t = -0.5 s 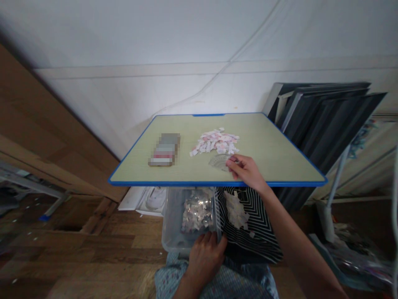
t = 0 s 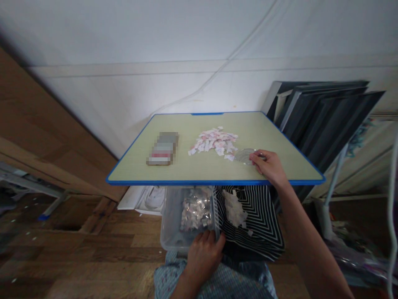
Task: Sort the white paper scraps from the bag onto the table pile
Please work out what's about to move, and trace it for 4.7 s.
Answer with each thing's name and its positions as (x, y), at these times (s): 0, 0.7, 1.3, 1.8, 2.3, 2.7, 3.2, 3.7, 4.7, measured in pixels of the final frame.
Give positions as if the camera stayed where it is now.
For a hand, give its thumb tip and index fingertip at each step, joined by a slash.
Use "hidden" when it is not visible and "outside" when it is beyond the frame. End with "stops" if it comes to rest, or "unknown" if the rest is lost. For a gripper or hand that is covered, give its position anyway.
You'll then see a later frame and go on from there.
clear plastic protractor: (246, 155) (245, 159) (234, 162) (217, 161) (208, 170) (217, 162) (212, 166) (241, 160) (234, 163)
white paper scrap: (229, 157) (229, 163) (222, 165) (211, 168) (210, 170) (211, 169) (212, 170) (221, 166) (221, 166)
right hand: (249, 154)/(253, 162) (248, 158)/(253, 166) (237, 162)/(243, 170) (220, 161)/(224, 168) (212, 168)/(219, 175) (221, 162)/(227, 170) (216, 166)/(222, 173) (245, 160)/(250, 167) (239, 163)/(247, 171)

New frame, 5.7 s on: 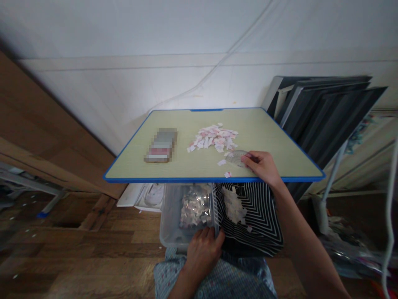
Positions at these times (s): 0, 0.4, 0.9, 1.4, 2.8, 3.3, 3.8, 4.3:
clear plastic protractor: (239, 158) (239, 159) (242, 159) (242, 159) (242, 163) (241, 167) (243, 170) (242, 162)
right hand: (241, 158)/(246, 166) (243, 159)/(250, 167) (246, 158)/(252, 167) (245, 159)/(251, 167) (247, 164)/(256, 173) (246, 167)/(255, 175) (247, 169)/(257, 177) (246, 162)/(254, 170)

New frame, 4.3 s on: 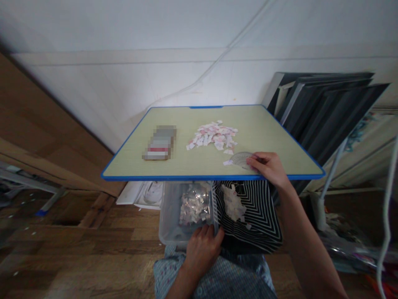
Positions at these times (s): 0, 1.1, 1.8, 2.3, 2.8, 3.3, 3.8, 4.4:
clear plastic protractor: (242, 160) (244, 167) (240, 161) (240, 170) (231, 172) (217, 165) (230, 150) (237, 153)
white paper scrap: (228, 163) (229, 173) (227, 176) hidden hidden hidden hidden hidden
right hand: (246, 159)/(254, 168) (249, 165)/(259, 174) (244, 162)/(254, 171) (246, 170)/(257, 177) (238, 171)/(241, 176) (224, 166)/(226, 170) (234, 151)/(241, 159) (240, 153)/(246, 162)

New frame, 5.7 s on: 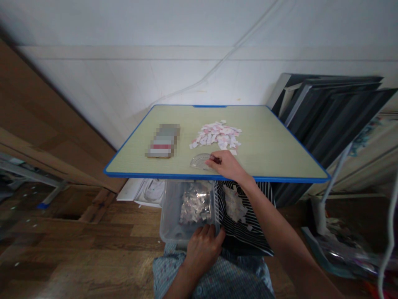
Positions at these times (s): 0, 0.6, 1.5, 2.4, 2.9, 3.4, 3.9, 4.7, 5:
clear plastic protractor: (201, 161) (200, 163) (247, 134) (247, 151) (247, 152) (244, 158) (250, 155) (230, 160) (236, 155)
pink paper scrap: hidden hidden hidden hidden hidden (234, 163) (219, 171) stops
right hand: (207, 161)/(215, 166) (205, 163)/(214, 168) (251, 137)/(253, 145) (251, 150)/(259, 157) (250, 152)/(258, 159) (248, 156)/(258, 162) (254, 153)/(267, 162) (237, 159)/(246, 165) (241, 154)/(251, 161)

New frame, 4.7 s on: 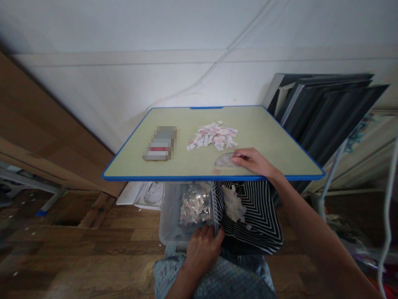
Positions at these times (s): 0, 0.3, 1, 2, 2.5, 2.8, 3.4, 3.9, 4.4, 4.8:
clear plastic protractor: (226, 160) (233, 155) (236, 154) (238, 155) (242, 157) (242, 162) (244, 164) (233, 160) (213, 166) (223, 157)
right hand: (233, 159)/(242, 165) (237, 154)/(247, 161) (239, 153)/(249, 160) (243, 153)/(254, 161) (247, 156)/(256, 164) (247, 160)/(260, 167) (248, 161)/(259, 169) (239, 161)/(251, 169) (218, 165)/(230, 170) (228, 156)/(235, 165)

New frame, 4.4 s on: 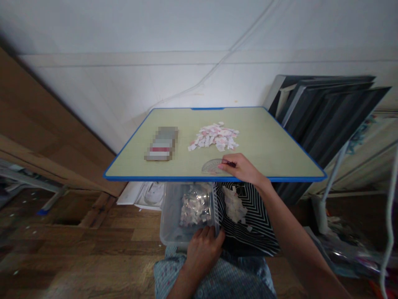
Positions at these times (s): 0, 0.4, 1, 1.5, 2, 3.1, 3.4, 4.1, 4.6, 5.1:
clear plastic protractor: (214, 167) (224, 158) (203, 163) (194, 167) (201, 157) (248, 146) (245, 150) (244, 158) (211, 163) (209, 167)
pink paper scrap: (215, 172) (213, 173) (209, 171) (204, 178) hidden hidden hidden hidden hidden hidden
right hand: (219, 166)/(231, 171) (229, 157)/(236, 166) (208, 163)/(218, 169) (198, 166)/(208, 172) (209, 157)/(216, 166) (252, 146)/(257, 152) (251, 148)/(257, 155) (248, 156)/(259, 162) (215, 160)/(226, 165) (213, 164)/(224, 168)

